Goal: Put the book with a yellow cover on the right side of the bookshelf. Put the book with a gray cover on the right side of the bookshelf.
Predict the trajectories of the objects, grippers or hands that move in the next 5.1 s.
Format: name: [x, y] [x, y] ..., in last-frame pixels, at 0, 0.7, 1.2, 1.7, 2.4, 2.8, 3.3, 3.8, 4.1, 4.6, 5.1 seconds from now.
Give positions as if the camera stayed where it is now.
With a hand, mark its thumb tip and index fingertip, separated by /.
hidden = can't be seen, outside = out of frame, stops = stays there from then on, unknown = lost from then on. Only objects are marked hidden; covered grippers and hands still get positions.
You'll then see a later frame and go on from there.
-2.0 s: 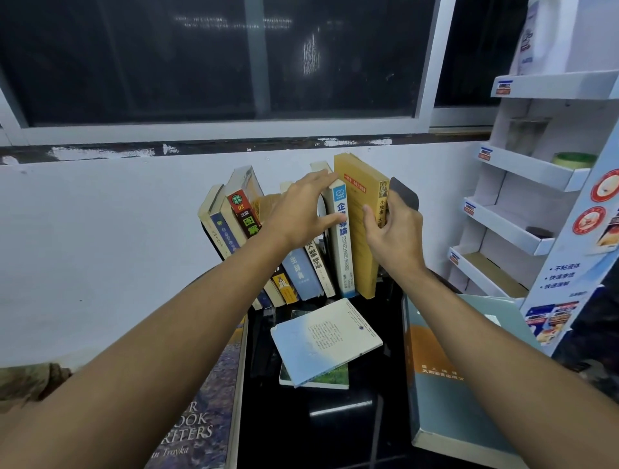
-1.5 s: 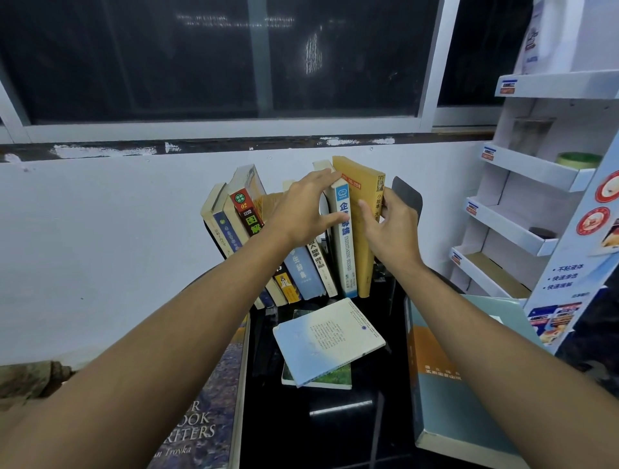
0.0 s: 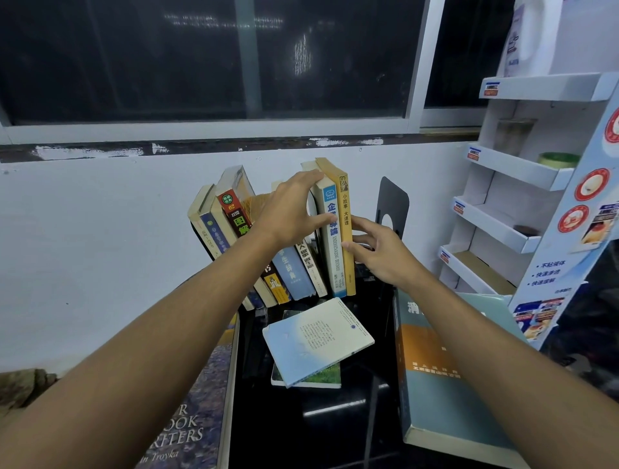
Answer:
yellow book: [343, 227] [358, 224] stops
gray book with orange band: [453, 377] [453, 377] [453, 377] [457, 364] [462, 340] [444, 283] [435, 284] [429, 289] [439, 293] [447, 292] [444, 288]
left hand: [337, 214]/[324, 172] [398, 278]/[383, 228] [422, 345]/[392, 306] [434, 346]/[410, 323] [427, 327]/[420, 290] [413, 293]/[396, 218] [412, 308]/[394, 229] [431, 338]/[429, 261] [451, 349]/[438, 263] [491, 355]/[456, 263] [464, 332]/[436, 253]
right hand: [346, 242]/[341, 215] [423, 277]/[417, 246] [500, 339]/[499, 306] [503, 341]/[492, 348] [513, 313]/[513, 295] [509, 276]/[520, 243] [492, 279]/[518, 237] [455, 285]/[465, 234] [443, 291]/[469, 238] [475, 273]/[498, 265] [472, 261]/[490, 261]

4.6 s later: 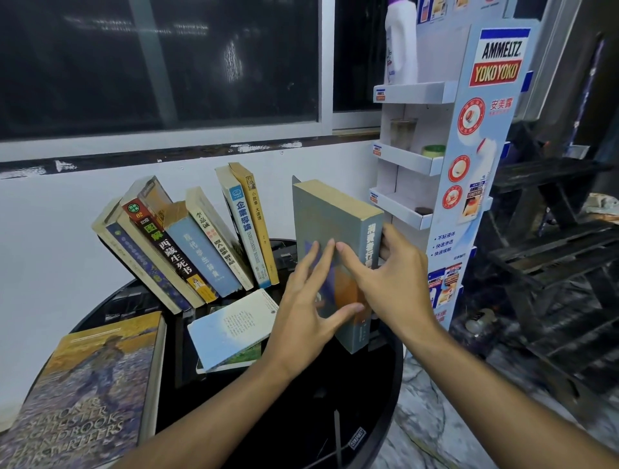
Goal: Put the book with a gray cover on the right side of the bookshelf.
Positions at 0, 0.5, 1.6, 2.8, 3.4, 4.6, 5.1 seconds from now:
gray book with orange band: [339, 265] [334, 261] [296, 234] [280, 217] [270, 211] [273, 226] [272, 226]
left hand: [363, 305]/[331, 238] [341, 291]/[318, 233] [255, 210]/[250, 164] [250, 207]/[243, 169] stops
right hand: [341, 243]/[360, 235] [338, 234]/[355, 233] [295, 192]/[312, 194] [274, 175]/[295, 175] [263, 189]/[281, 185] [270, 224]/[274, 199] [268, 223]/[273, 197]

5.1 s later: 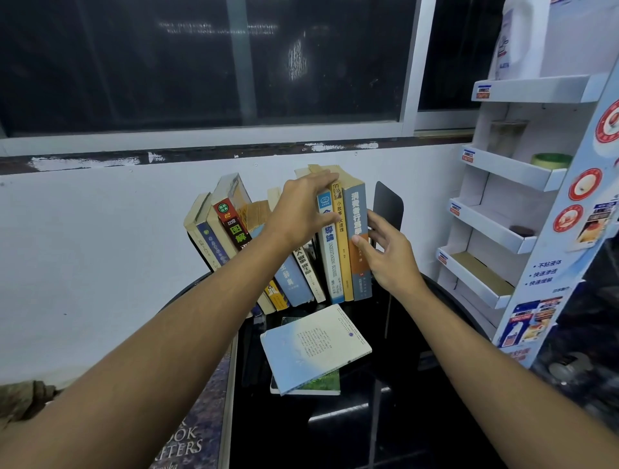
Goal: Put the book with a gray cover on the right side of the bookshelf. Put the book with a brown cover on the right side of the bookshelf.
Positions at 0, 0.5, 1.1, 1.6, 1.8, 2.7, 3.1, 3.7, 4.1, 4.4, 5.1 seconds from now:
brown Handbook for Writers book: [203, 411] [203, 411] [203, 411] [203, 411] [181, 399] [170, 377] [157, 343] [150, 352] [151, 367] [192, 363] [218, 344]
left hand: [338, 215]/[333, 171] [337, 224]/[331, 176] [243, 335]/[236, 281] [153, 406]/[144, 357] [150, 400]/[116, 420] [117, 408]/[108, 365] [101, 402]/[69, 319] [94, 432]/[83, 356] [128, 453]/[124, 374] [179, 440]/[139, 338] [231, 407]/[177, 323]
right hand: [355, 235]/[362, 205] [359, 239]/[372, 210] [283, 304]/[283, 271] [209, 382]/[236, 357] [195, 387]/[220, 375] [170, 398]/[189, 317] [178, 362]/[195, 277] [105, 392]/[167, 302] [60, 418]/[161, 276] [167, 370]/[178, 277] [174, 362]/[207, 321]

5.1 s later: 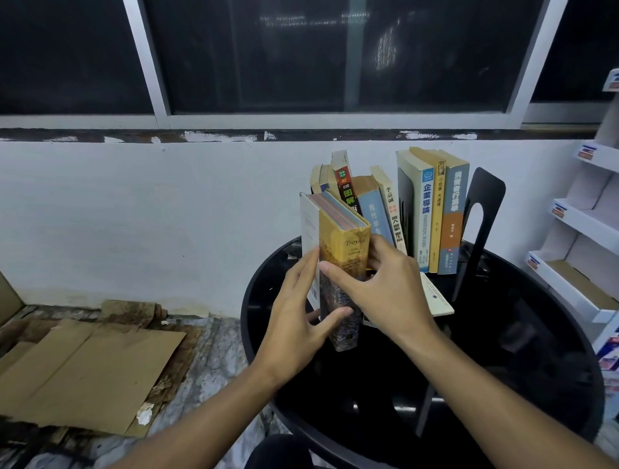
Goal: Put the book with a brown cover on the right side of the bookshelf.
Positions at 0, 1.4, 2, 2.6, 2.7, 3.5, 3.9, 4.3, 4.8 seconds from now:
brown Handbook for Writers book: [337, 271] [518, 240] [536, 238] [516, 226] [513, 223] [482, 201] [478, 209] [476, 211] [472, 214]
left hand: [351, 309]/[319, 244] [433, 213]/[430, 165] [458, 194]/[460, 152] [451, 184]/[451, 159] stops
right hand: [325, 263]/[343, 244] [526, 208]/[536, 204] [542, 207]/[549, 200] [519, 193]/[526, 196] [516, 190]/[524, 197] [478, 185]/[488, 187] [469, 195]/[481, 195] [477, 197]/[479, 189] [479, 199]/[473, 189]

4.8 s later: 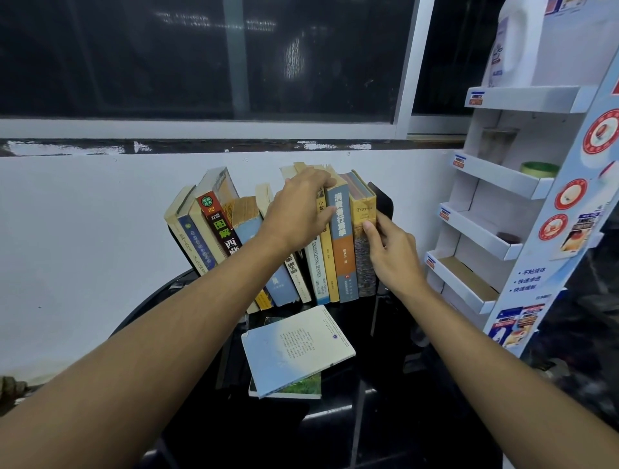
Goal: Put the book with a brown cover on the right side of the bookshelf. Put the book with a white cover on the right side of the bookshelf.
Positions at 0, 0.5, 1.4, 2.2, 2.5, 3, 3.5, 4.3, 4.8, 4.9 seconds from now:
thin white and pale blue book: [297, 348] [297, 348] [297, 348] [296, 347] [298, 350] [302, 346] [301, 338] [302, 328] [311, 301] [311, 299]
left hand: [334, 206]/[331, 180] [335, 207]/[331, 181] [314, 267]/[310, 228] [265, 357]/[260, 323] [269, 368]/[271, 338] [287, 339]/[272, 312] [293, 342]/[283, 300] [298, 335]/[280, 270] [283, 271]/[263, 214] [282, 259]/[265, 203]
right hand: [367, 221]/[362, 209] [363, 219]/[359, 210] [362, 259]/[369, 242] [328, 350]/[342, 353] [319, 342]/[332, 334] [315, 324]/[329, 319] [312, 325]/[323, 298] [316, 305]/[321, 282] [318, 279]/[326, 263] [316, 276]/[325, 259]

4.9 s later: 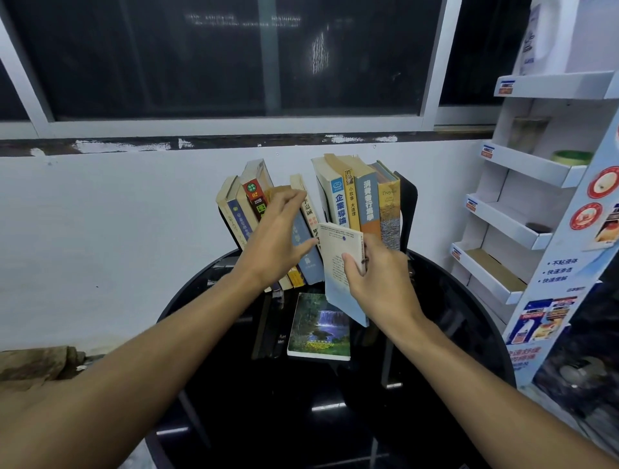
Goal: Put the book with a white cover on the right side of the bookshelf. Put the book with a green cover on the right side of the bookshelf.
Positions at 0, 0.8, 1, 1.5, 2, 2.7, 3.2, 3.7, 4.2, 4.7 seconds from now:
thin white and pale blue book: [342, 273] [330, 238] [324, 228] [317, 216] [313, 215] [313, 230] [319, 239] [320, 243] [321, 243] [325, 244]
left hand: [316, 239]/[301, 188] [305, 222]/[301, 200] [301, 219]/[298, 200] stops
right hand: [347, 252]/[354, 238] [336, 222]/[345, 207] [330, 214]/[339, 200] [325, 203]/[330, 192] [319, 214]/[325, 208] [315, 238]/[310, 208] [322, 236]/[309, 212] [324, 235]/[312, 211] [324, 235]/[314, 213] [326, 240]/[317, 214]

